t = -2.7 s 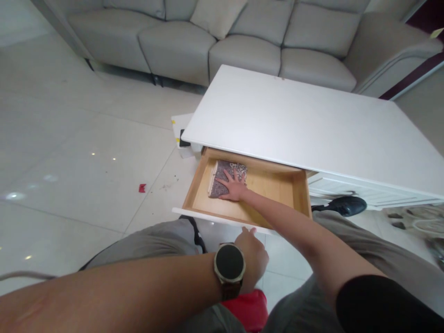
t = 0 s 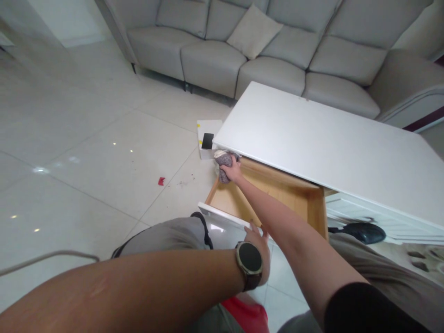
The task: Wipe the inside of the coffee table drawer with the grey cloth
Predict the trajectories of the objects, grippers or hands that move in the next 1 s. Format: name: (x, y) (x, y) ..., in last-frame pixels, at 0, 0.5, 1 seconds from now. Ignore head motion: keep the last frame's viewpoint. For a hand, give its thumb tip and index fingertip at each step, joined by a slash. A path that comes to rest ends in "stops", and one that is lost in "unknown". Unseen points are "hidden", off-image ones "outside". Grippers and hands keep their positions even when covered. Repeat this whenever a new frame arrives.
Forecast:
grey cloth: (225, 165) (229, 189) hidden
right hand: (222, 165)/(229, 152) (229, 186)/(228, 174) unknown

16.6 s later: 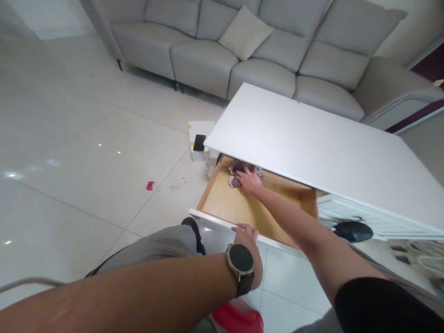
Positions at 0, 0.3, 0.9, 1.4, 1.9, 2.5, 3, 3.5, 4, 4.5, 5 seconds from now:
grey cloth: (244, 174) (283, 188) (290, 197) (289, 201) (289, 200) (289, 201) (289, 200) (280, 202) (270, 202) (300, 200) (307, 219)
left hand: (245, 245)/(251, 245) (244, 244)/(249, 245) (249, 247)/(247, 250) (251, 248)/(247, 249) (251, 249)/(248, 251) (250, 248)/(248, 250) (250, 248)/(248, 249) (268, 239)/(268, 228) (279, 232)/(281, 208) (275, 246)/(281, 229) (257, 242)/(260, 242)
right hand: (241, 182)/(233, 176) (280, 197)/(272, 191) (286, 206)/(282, 196) (281, 213)/(281, 199) stops

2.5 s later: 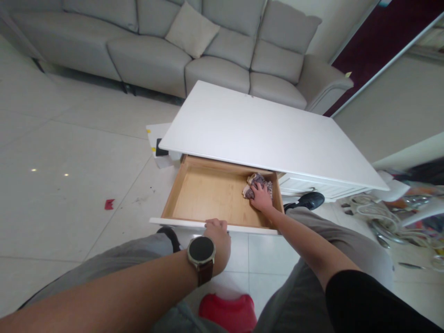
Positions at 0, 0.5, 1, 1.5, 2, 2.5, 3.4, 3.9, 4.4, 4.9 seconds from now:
grey cloth: (257, 187) (257, 187) (241, 189) (233, 191) (259, 184) (272, 199) (266, 195) (267, 186) (265, 199) (271, 196)
left hand: (222, 239)/(221, 241) (221, 239)/(221, 241) (234, 225)/(234, 215) (242, 216)/(243, 194) (241, 229)/(246, 213) (227, 231)/(231, 230) stops

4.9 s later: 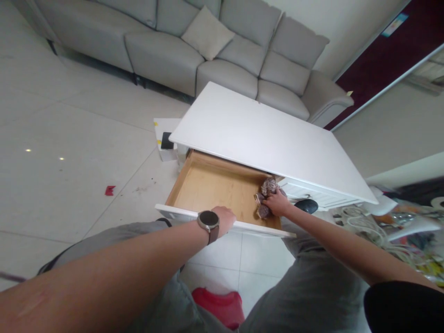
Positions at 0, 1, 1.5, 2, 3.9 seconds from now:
grey cloth: (268, 198) (271, 218) (206, 203) (190, 201) (261, 220)
left hand: (228, 221)/(229, 227) (237, 228)/(241, 227) (239, 247)/(238, 251) (236, 249)/(237, 254) (224, 239)/(227, 233)
right hand: (270, 208)/(265, 205) (272, 220)/(271, 220) (210, 209)/(207, 206) (190, 213)/(183, 201) (264, 226)/(256, 219)

